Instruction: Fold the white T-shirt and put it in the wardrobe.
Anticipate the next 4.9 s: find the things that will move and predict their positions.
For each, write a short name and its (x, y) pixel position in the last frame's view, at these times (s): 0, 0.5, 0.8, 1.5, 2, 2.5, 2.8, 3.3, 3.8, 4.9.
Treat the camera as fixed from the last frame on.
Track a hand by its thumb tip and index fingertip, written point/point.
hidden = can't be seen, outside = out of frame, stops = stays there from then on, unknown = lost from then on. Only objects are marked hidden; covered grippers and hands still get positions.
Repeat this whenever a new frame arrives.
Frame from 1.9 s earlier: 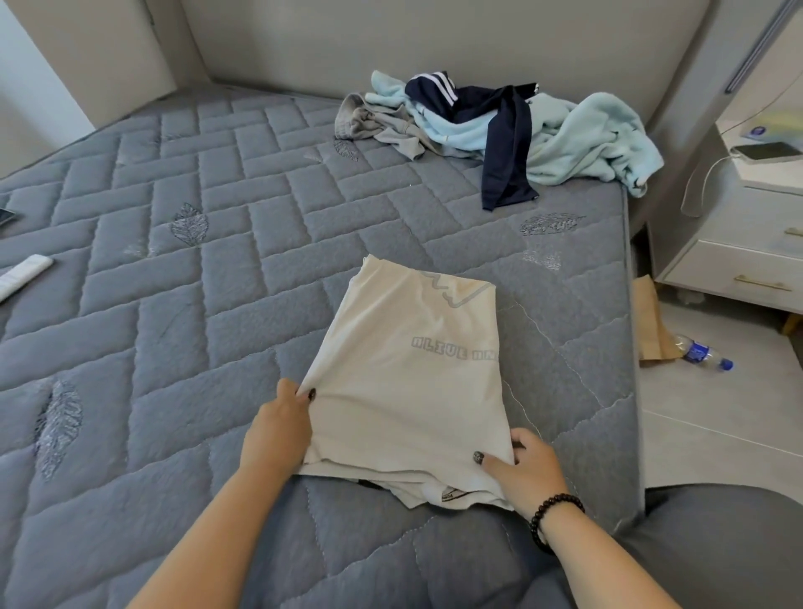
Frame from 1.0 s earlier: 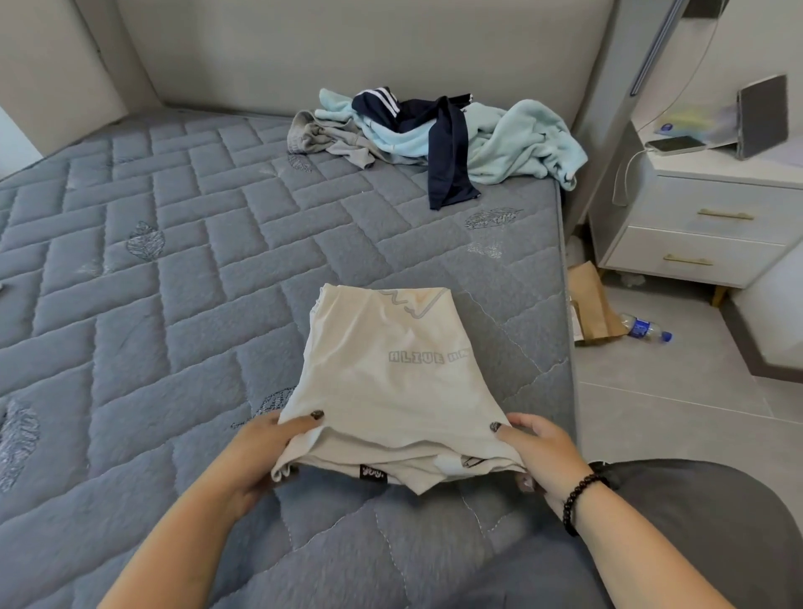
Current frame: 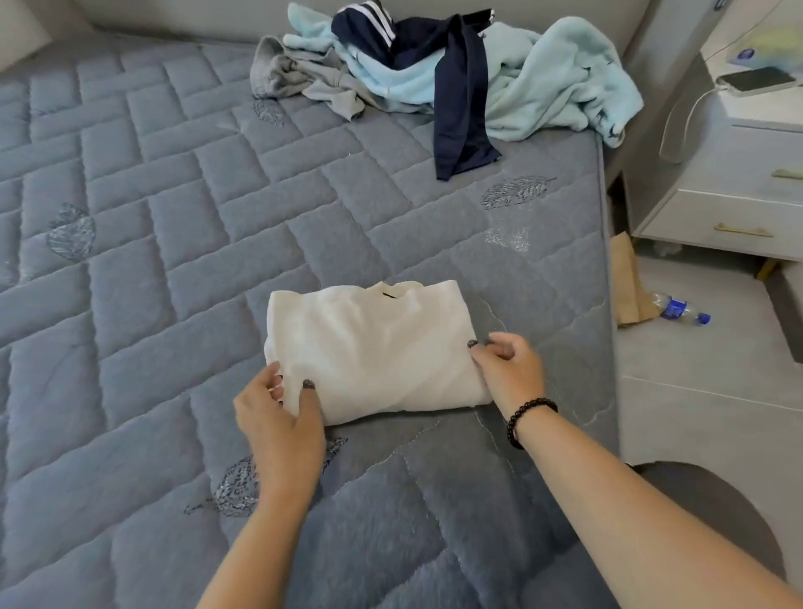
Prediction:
white T-shirt: (374, 352) (381, 365) (380, 367) (377, 371) (374, 375) (383, 397) (448, 412) (744, 441) outside hidden
left hand: (305, 381)/(286, 365) (279, 390)/(280, 414) (327, 378)/(304, 344) (347, 352)/(309, 316) (313, 358)/(292, 371) (325, 365)/(323, 364) (388, 367)/(371, 351) (705, 360)/(632, 327) outside unknown
right hand: (471, 342)/(482, 335) (498, 363)/(502, 385) (484, 374)/(482, 355) (406, 355)/(440, 309) (442, 350)/(464, 335) (446, 379)/(451, 366) (529, 401)/(530, 378) outside outside unknown

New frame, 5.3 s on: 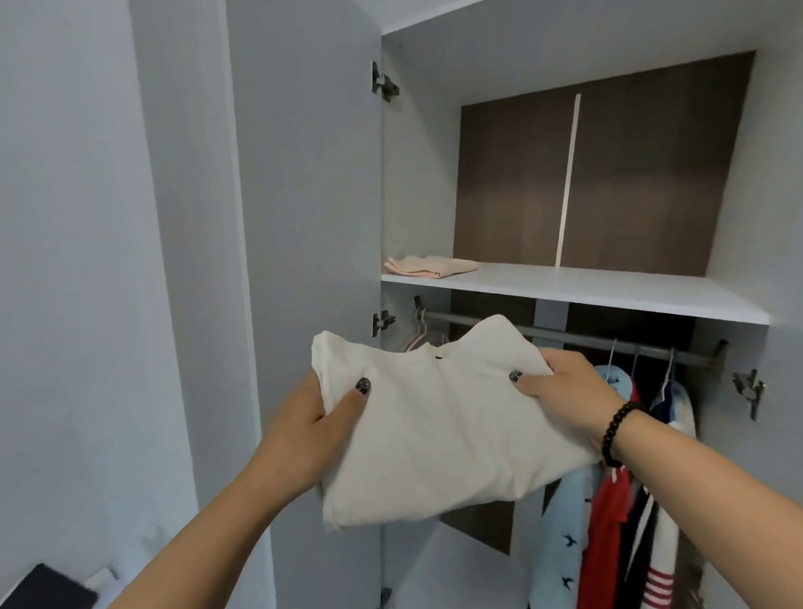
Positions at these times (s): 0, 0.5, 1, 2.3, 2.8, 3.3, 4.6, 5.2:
white T-shirt: (445, 429) (473, 290) (444, 238) (433, 254) (437, 250) (431, 253) (447, 254) (447, 254)
left hand: (360, 380)/(362, 377) (418, 280)/(421, 278) (411, 221)/(414, 224) (414, 244)/(408, 252) (447, 246)/(448, 253) (441, 248)/(443, 257) (381, 343)/(373, 322) (247, 497)/(210, 449)
right hand: (513, 375)/(505, 378) (517, 257)/(521, 255) (484, 207)/(490, 210) (449, 249)/(456, 250) (441, 249)/(442, 257) (444, 251)/(445, 259) (417, 347)/(406, 327) (293, 469)/(280, 443)

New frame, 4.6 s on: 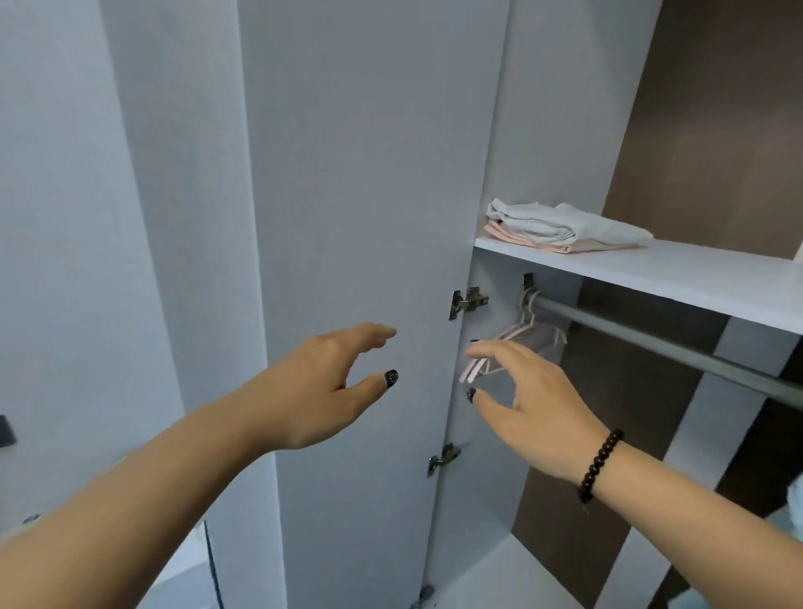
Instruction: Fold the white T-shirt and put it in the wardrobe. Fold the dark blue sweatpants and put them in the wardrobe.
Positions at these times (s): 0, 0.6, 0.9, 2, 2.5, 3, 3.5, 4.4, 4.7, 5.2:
left hand: (395, 371)/(400, 327) outside/(57, 501) outside outside outside outside outside outside unknown
right hand: (469, 385)/(459, 344) (187, 560)/(180, 510) outside outside outside outside outside outside outside outside

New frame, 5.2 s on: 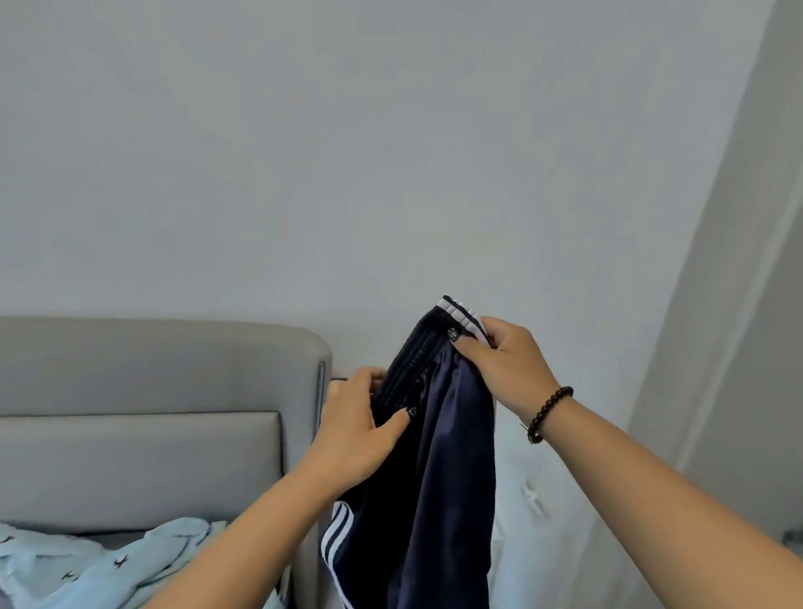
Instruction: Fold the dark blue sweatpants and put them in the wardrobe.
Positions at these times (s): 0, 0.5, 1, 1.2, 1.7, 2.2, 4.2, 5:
dark blue sweatpants with white stripes: (427, 483) outside hidden hidden hidden hidden outside hidden
left hand: (406, 408)/(397, 379) (593, 522)/(577, 511) outside unknown
right hand: (456, 339)/(475, 362) outside unknown

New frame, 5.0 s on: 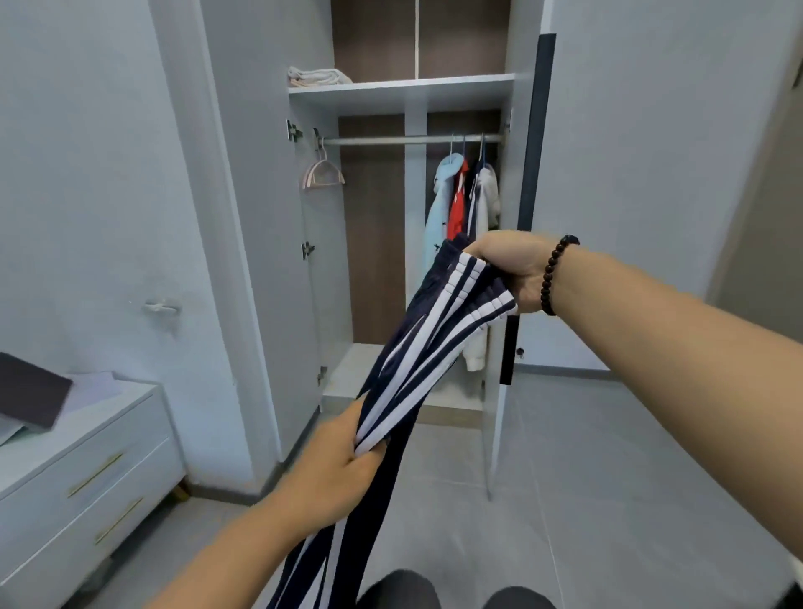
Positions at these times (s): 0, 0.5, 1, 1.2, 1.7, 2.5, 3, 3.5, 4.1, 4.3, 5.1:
dark blue sweatpants with white stripes: (389, 408) outside outside outside outside outside outside (418, 552) (519, 603) outside outside
left hand: (378, 439)/(410, 418) outside outside/(639, 574) (404, 551)/(420, 516) outside/(278, 602) outside (230, 560)/(233, 580) (370, 425)/(364, 438) (487, 531)/(499, 537) (504, 555)/(511, 562) (502, 565)/(511, 521)
right hand: (458, 280)/(447, 291) outside (781, 458)/(780, 473) (607, 435)/(613, 446) (376, 504)/(376, 498) (318, 541)/(320, 528) (345, 537)/(346, 533) (487, 452)/(483, 456) (539, 533)/(531, 515) (532, 554)/(525, 533) (489, 530)/(490, 540)

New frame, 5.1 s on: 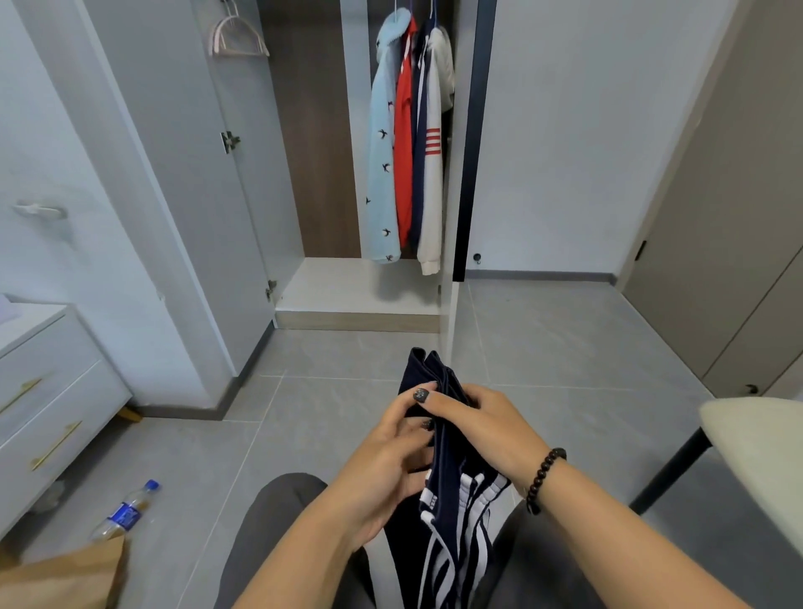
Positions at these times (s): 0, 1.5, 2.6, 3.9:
dark blue sweatpants with white stripes: (449, 496) (339, 394) (438, 531) (394, 514)
left hand: (433, 430)/(444, 388) (292, 488)/(336, 406) (303, 503)/(299, 511) (436, 419)/(441, 450)
right hand: (417, 396)/(422, 408) (406, 317)/(399, 321) (550, 402)/(532, 361) (440, 460)/(433, 470)

